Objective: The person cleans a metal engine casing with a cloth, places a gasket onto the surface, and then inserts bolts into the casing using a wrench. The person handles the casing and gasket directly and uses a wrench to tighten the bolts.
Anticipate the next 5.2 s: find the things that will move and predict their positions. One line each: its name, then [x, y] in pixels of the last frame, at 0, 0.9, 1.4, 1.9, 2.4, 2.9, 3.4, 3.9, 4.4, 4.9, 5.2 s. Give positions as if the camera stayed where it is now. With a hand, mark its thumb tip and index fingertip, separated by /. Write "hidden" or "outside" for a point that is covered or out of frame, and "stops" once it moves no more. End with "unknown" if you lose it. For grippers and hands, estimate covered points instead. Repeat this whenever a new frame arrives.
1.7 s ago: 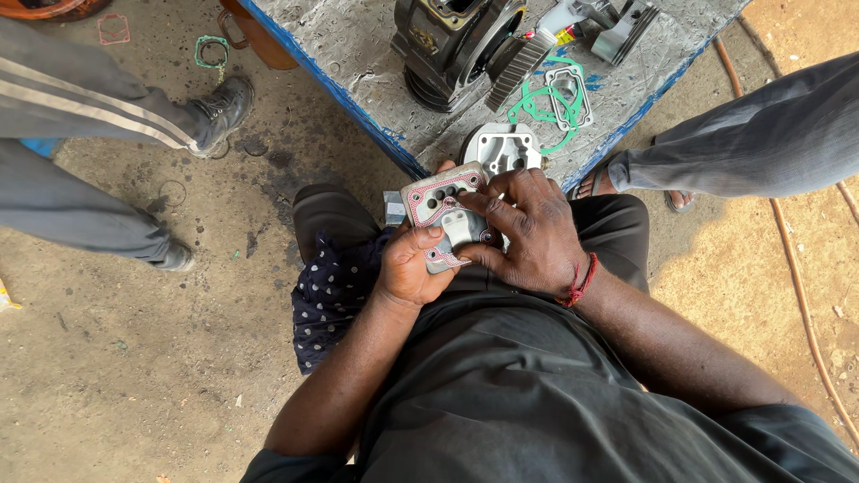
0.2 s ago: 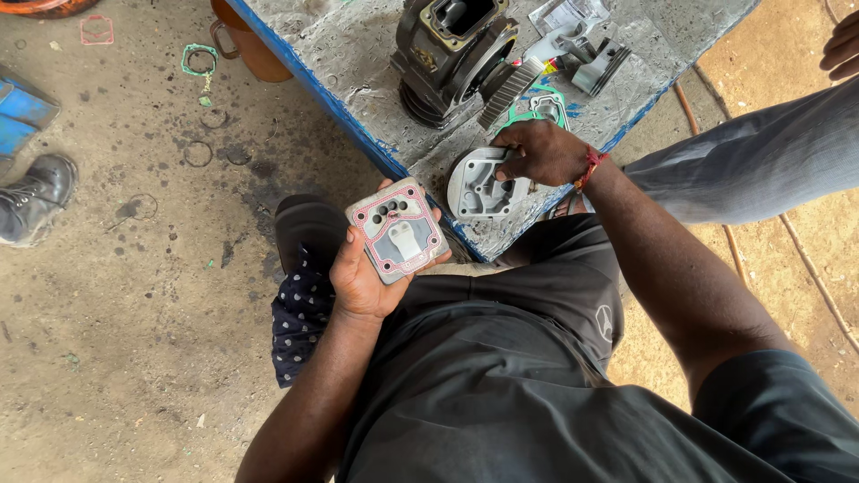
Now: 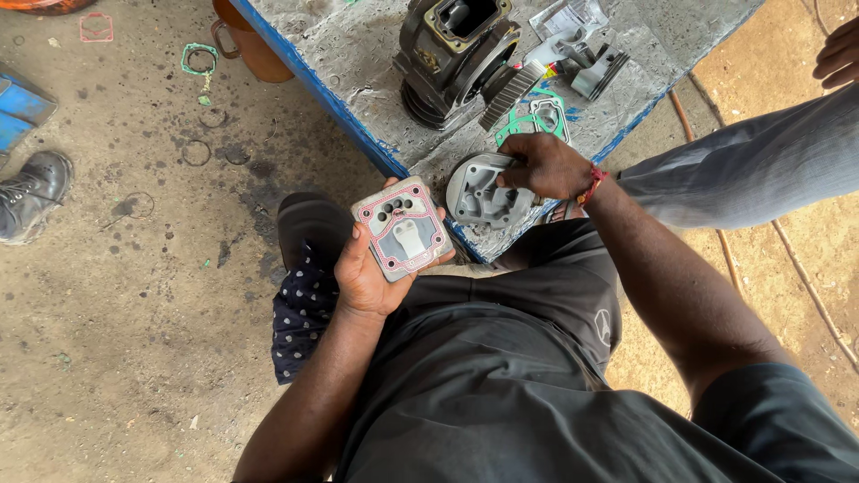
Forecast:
square valve plate with red gasket: [403, 228] [413, 208] [425, 202] [458, 195] [479, 196] [486, 192] [490, 192] [473, 194] [445, 184] [374, 175] [338, 170]
finned metal cylinder head: [489, 193] [546, 200] [563, 173] [582, 144] [548, 159] [514, 169] [497, 160] [487, 183] [455, 168] [290, 140] [277, 123]
left hand: [352, 228]/[395, 180] [340, 208]/[406, 150] [341, 197]/[421, 147] [379, 184]/[454, 139] [407, 176]/[477, 145] [417, 170]/[500, 140] [422, 169]/[504, 146] [444, 151]/[503, 139] [409, 151]/[476, 128] [238, 152]/[289, 100] [236, 137]/[280, 93]
right hand: [502, 185]/[509, 171] [647, 178]/[549, 156] [657, 161]/[553, 132] [680, 126]/[581, 115] [616, 158]/[567, 95] [557, 180]/[541, 92] [514, 206]/[532, 102] [457, 241]/[496, 125] [418, 237]/[442, 122] outside outside

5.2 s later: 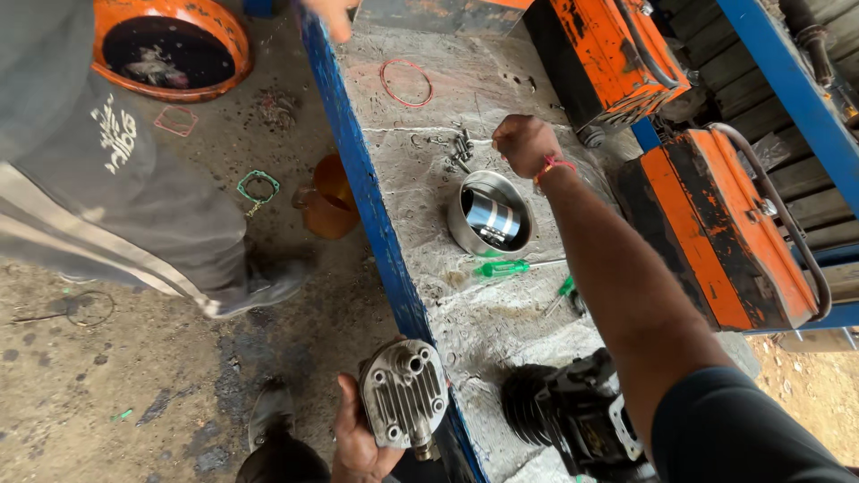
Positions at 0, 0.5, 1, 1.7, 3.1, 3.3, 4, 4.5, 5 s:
square valve plate with red gasket: [428, 453] [362, 403] [358, 418] hidden hidden hidden outside outside hidden
finned metal cylinder head: [404, 392] [401, 402] [397, 413] [402, 391] outside outside outside outside outside
left hand: [340, 372]/[406, 347] [335, 386]/[389, 359] [334, 397]/[388, 371] [335, 379]/[397, 353] outside outside outside outside outside
right hand: [497, 148]/[495, 145] [469, 141]/[491, 138] [496, 143]/[490, 137] [491, 173]/[491, 169] outside outside outside outside outside

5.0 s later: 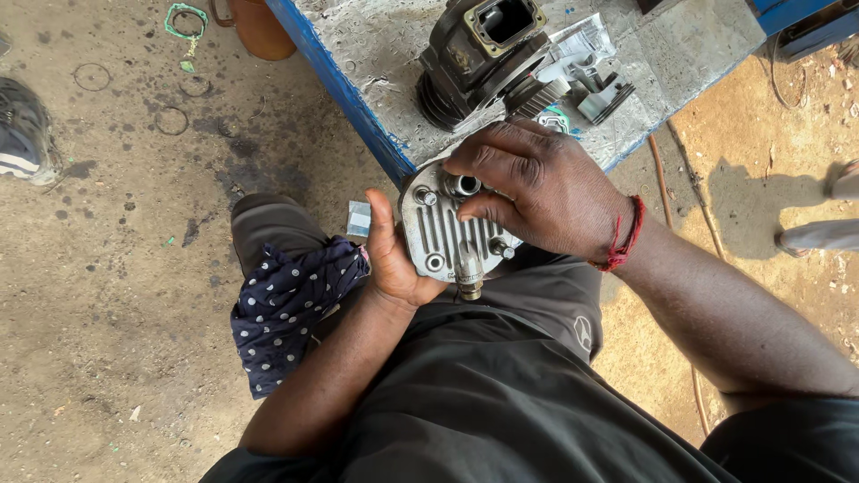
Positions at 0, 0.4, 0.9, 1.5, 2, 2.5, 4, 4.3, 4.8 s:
finned metal cylinder head: [454, 225] [455, 226] [458, 227] [426, 175] [295, 80] [284, 80] [316, 117] [310, 105] [284, 66]
hex head bolt: [499, 248] [502, 252] [503, 254] [468, 187] [328, 74] [315, 71] [346, 110] [336, 93] [317, 60]
hex head bolt: [425, 197] [427, 196] [431, 193] [389, 153] [258, 72] [255, 76] [293, 112] [279, 94] [251, 57]
left hand: [363, 192]/[456, 162] [366, 194]/[458, 165] [364, 195]/[461, 172] [357, 160]/[415, 133] [245, 85]/[284, 51] [240, 91]/[273, 69] [272, 116]/[310, 109] [272, 111]/[298, 96] [228, 69]/[268, 45]
right hand: [462, 227]/[451, 169] [462, 216]/[454, 172] [465, 213]/[466, 173] [466, 190]/[464, 146] outside outside outside outside outside

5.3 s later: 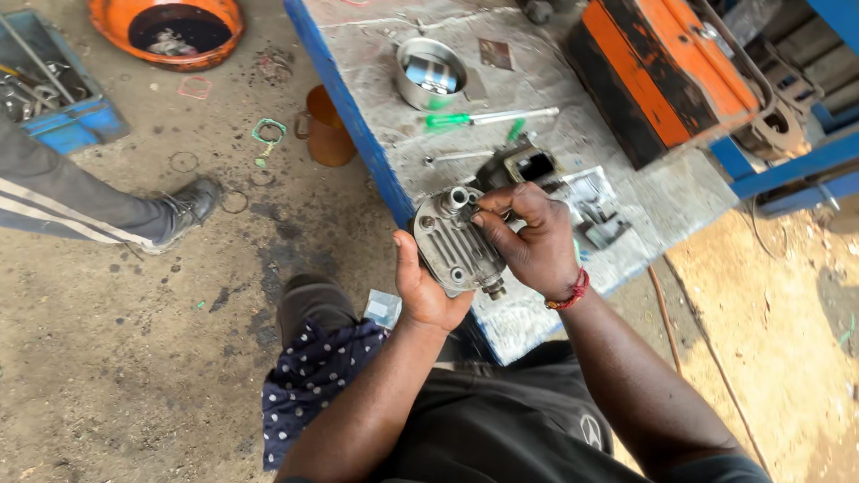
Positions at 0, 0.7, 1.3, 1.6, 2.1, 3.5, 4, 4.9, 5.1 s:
finned metal cylinder head: [456, 241] [544, 305] [538, 317] [543, 317] [544, 319] [544, 320] [542, 319] stops
hex head bolt: [427, 223] [526, 280] [521, 287] [523, 291] [529, 296] [531, 296] [528, 300] stops
small bolt: [474, 209] [574, 288] [565, 295] [548, 299] [563, 302] [566, 307] stops
left hand: [393, 236]/[450, 205] [504, 289]/[547, 268] [502, 294]/[541, 276] [503, 294]/[539, 279] [511, 301]/[539, 286] [512, 300]/[548, 289] [516, 307]/[540, 286] [512, 308]/[537, 288] [504, 303]/[537, 287]
right hand: [484, 219]/[492, 209] [572, 299]/[583, 293] [564, 301]/[576, 297] [579, 302]/[586, 296] [567, 303]/[576, 304] [567, 311]/[592, 306] [573, 317]/[586, 314] [566, 319]/[582, 315] [566, 319]/[583, 323]

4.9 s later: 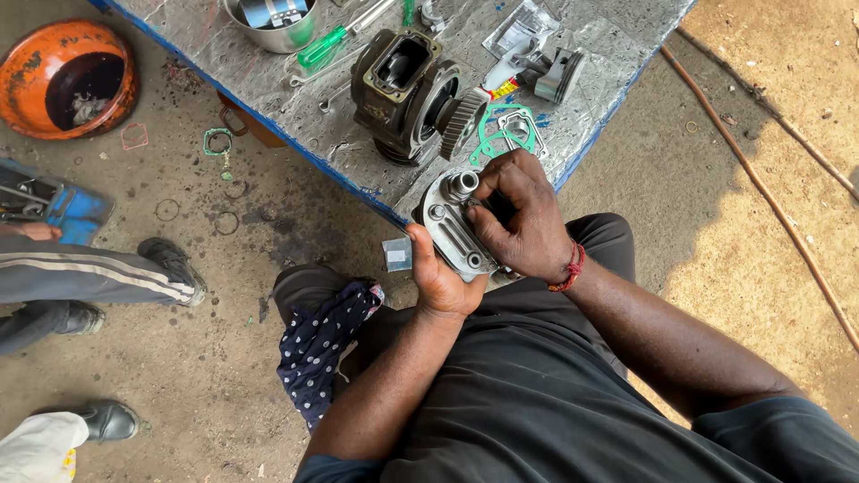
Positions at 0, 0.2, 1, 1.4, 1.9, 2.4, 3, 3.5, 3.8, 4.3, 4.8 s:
finned metal cylinder head: [459, 225] [458, 223] [436, 233] [452, 224] [458, 226] [456, 223] [399, 235] [340, 237] [343, 232] [365, 238] [434, 237]
hex head bolt: hidden hidden hidden hidden [506, 237] [500, 233] [435, 235] [368, 233] [370, 228] [400, 242] [471, 249]
hex head bolt: [438, 212] [437, 210] [411, 227] [426, 216] [421, 219] [418, 215] [366, 232] [316, 237] [321, 231] [335, 237] [404, 229]
small bolt: [467, 205] [465, 206] [448, 230] [465, 209] [459, 216] [456, 212] [393, 224] [335, 228] [341, 222] [363, 231] [442, 230]
silver ring wrench: [340, 94] [340, 94] [340, 94] [340, 94] [340, 94] [340, 94] [340, 94] [381, 86] [406, 65] [537, 58] [498, 214]
left hand: [406, 230]/[456, 186] [400, 227]/[456, 185] [370, 239]/[437, 176] [380, 229]/[448, 186] [377, 221]/[447, 174] [377, 218]/[444, 173] [338, 240]/[382, 193] [289, 252]/[323, 201] [295, 247]/[330, 198] [302, 244]/[351, 189] [364, 226]/[429, 181]
right hand: [473, 212]/[485, 201] [471, 213]/[488, 209] [453, 232]/[461, 221] [463, 226]/[476, 198] [498, 319]/[497, 174] [496, 313]/[493, 172] [410, 204]/[380, 116] [390, 72]/[384, 72] [357, 60]/[344, 55] [557, 97]/[526, 115] [517, 206]/[522, 198]

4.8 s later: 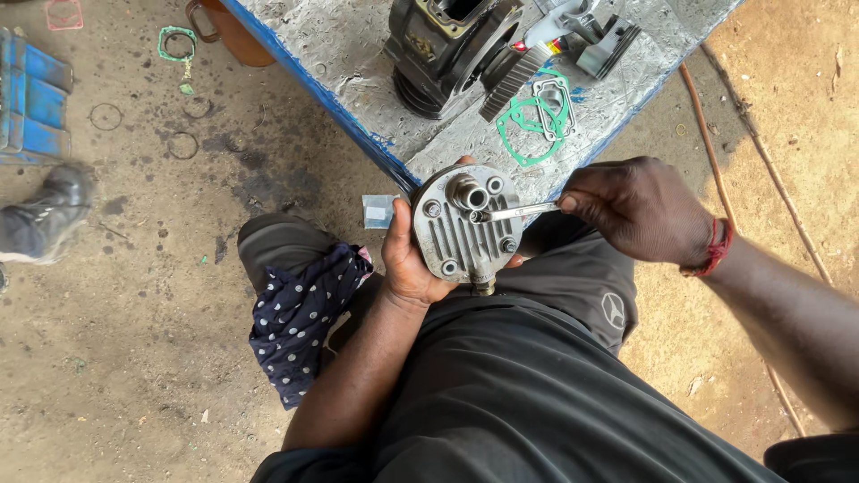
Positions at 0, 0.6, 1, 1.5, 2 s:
finned metal cylinder head: [467, 224] [461, 215] [441, 206] [447, 216] [433, 194]
hex head bolt: [509, 246] [503, 229] [487, 220] [492, 230] [479, 202]
hex head bolt: [432, 208] [429, 198] [407, 192] [415, 200] [400, 190]
small bolt: [478, 217] [471, 201] [461, 203] [456, 202] [440, 185]
silver ring wrench: [534, 209] [515, 264] [515, 207] [510, 187] [451, 282]
left hand: [390, 197]/[468, 157] [386, 194]/[453, 153] [366, 194]/[432, 149] [369, 200]/[439, 155] [357, 196]/[419, 144]
right hand: [565, 207]/[566, 198] [519, 266]/[503, 270] [531, 215]/[520, 216] [527, 186]/[532, 183] [457, 267]/[440, 276]

